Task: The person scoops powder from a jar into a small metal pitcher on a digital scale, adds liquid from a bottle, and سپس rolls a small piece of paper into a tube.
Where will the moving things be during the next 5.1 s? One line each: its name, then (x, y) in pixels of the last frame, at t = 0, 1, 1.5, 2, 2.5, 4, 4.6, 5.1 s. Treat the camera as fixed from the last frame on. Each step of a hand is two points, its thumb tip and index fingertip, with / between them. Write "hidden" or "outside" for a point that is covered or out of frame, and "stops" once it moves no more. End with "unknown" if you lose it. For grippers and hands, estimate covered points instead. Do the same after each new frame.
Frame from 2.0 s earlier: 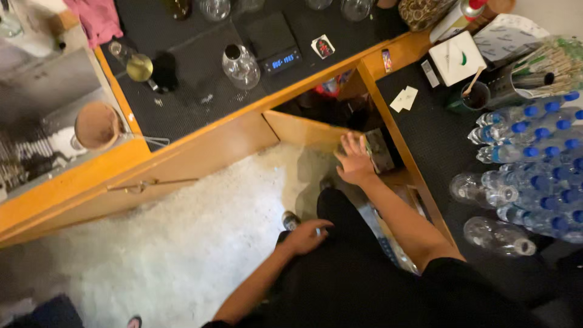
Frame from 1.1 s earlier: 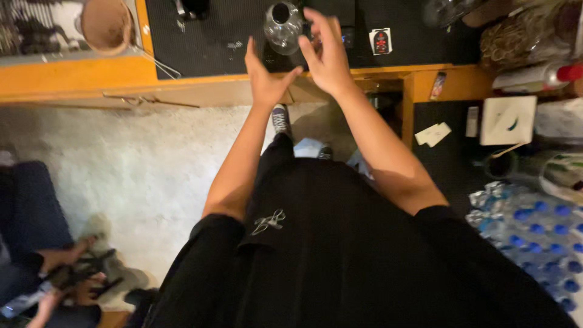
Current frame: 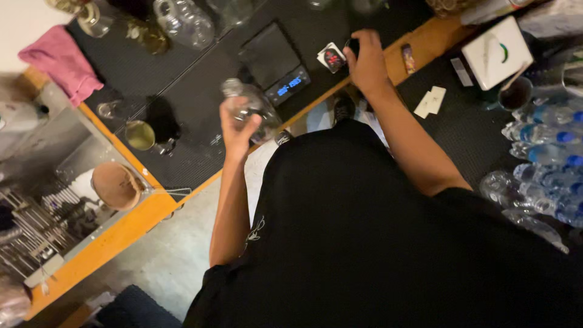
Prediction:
clear empty plastic bottle: (251, 109) (227, 89) (225, 90) (229, 88) (227, 88) (221, 85) stops
small black bottle cap: (353, 46) (367, 31) stops
small white paper label: (436, 99) (436, 99) (444, 104) (450, 99) (488, 51) (454, 107) stops
small white paper label: (424, 105) (424, 105) (424, 105) (424, 105) (424, 105) (423, 94) (313, 31) (297, 96)
left hand: (264, 122)/(250, 100) (251, 96)/(206, 90) (251, 99)/(202, 98) (249, 93)/(202, 89) (248, 95)/(205, 87) (266, 97)/(239, 95) (313, 60)/(298, 32) (292, 101)/(289, 81)
right hand: (342, 52)/(349, 37) (431, 101)/(451, 100) (440, 106)/(457, 103) (455, 99)/(454, 95) (501, 54)/(511, 43) (424, 93)/(435, 96) (322, 48)/(334, 35) (295, 86)/(294, 78)

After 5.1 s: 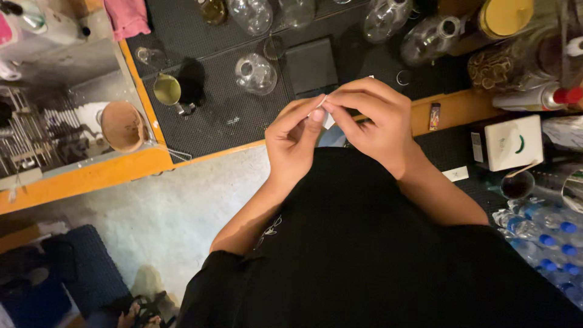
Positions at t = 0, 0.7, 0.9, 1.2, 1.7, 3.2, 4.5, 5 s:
small white paper label: (326, 111) (330, 115) (334, 118) (335, 119) (333, 121) (325, 122) (328, 126) (330, 130)
left hand: (321, 114)/(324, 96) (325, 119)/(328, 105) (329, 120)/(332, 105) (329, 120)/(333, 106) (328, 123)/(331, 109) (319, 124)/(323, 112) (322, 130)/(325, 115) (326, 133)/(330, 119)
right hand: (328, 103)/(331, 96) (333, 110)/(338, 105) (336, 113)/(340, 107) (337, 114)/(343, 108) (334, 116)/(343, 111) (328, 116)/(336, 113) (329, 120)/(338, 115) (332, 124)/(340, 119)

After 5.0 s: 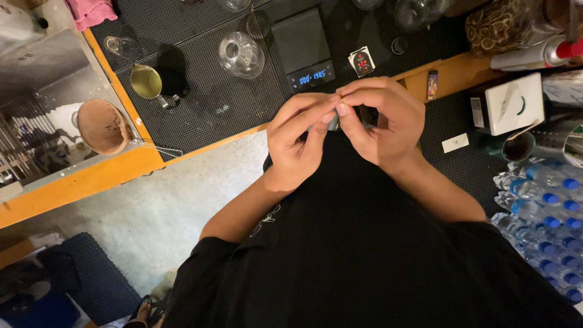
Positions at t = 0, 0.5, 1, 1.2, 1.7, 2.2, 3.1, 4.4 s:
small white paper label: (335, 109) (335, 112) (334, 110) (325, 104) (336, 95) (342, 107) (337, 115) (328, 113)
left hand: (331, 113)/(336, 97) (333, 115)/(336, 99) (331, 115)/(332, 96) (324, 109)/(326, 94) (333, 109)/(332, 87) (347, 120)/(342, 100) (345, 117)/(343, 103) (335, 118)/(333, 99)
right hand: (337, 102)/(347, 96) (338, 103)/(348, 100) (334, 103)/(344, 99) (331, 106)/(340, 100) (344, 98)/(348, 89) (345, 104)/(354, 99) (340, 109)/(353, 102) (334, 114)/(341, 108)

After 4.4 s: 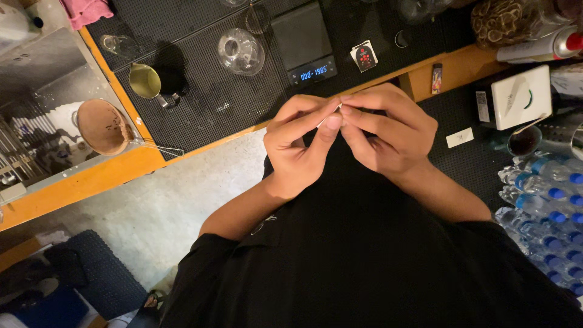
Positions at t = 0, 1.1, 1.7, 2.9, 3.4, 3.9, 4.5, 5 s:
small white paper label: (332, 115) (341, 124) (325, 118) (331, 130) (331, 130) (344, 124) (323, 133) (319, 129)
left hand: (338, 120)/(336, 101) (343, 127)/(343, 117) (332, 121)/(334, 105) (349, 123)/(353, 108) (351, 124)/(352, 108) (348, 124)/(350, 111) (343, 122)/(344, 109) (341, 118)/(343, 101)
right hand: (337, 116)/(345, 110) (342, 123)/(353, 116) (334, 118)/(343, 116) (352, 108)/(364, 108) (352, 108)/(363, 108) (352, 113)/(363, 110) (348, 114)/(360, 115) (344, 117)/(349, 114)

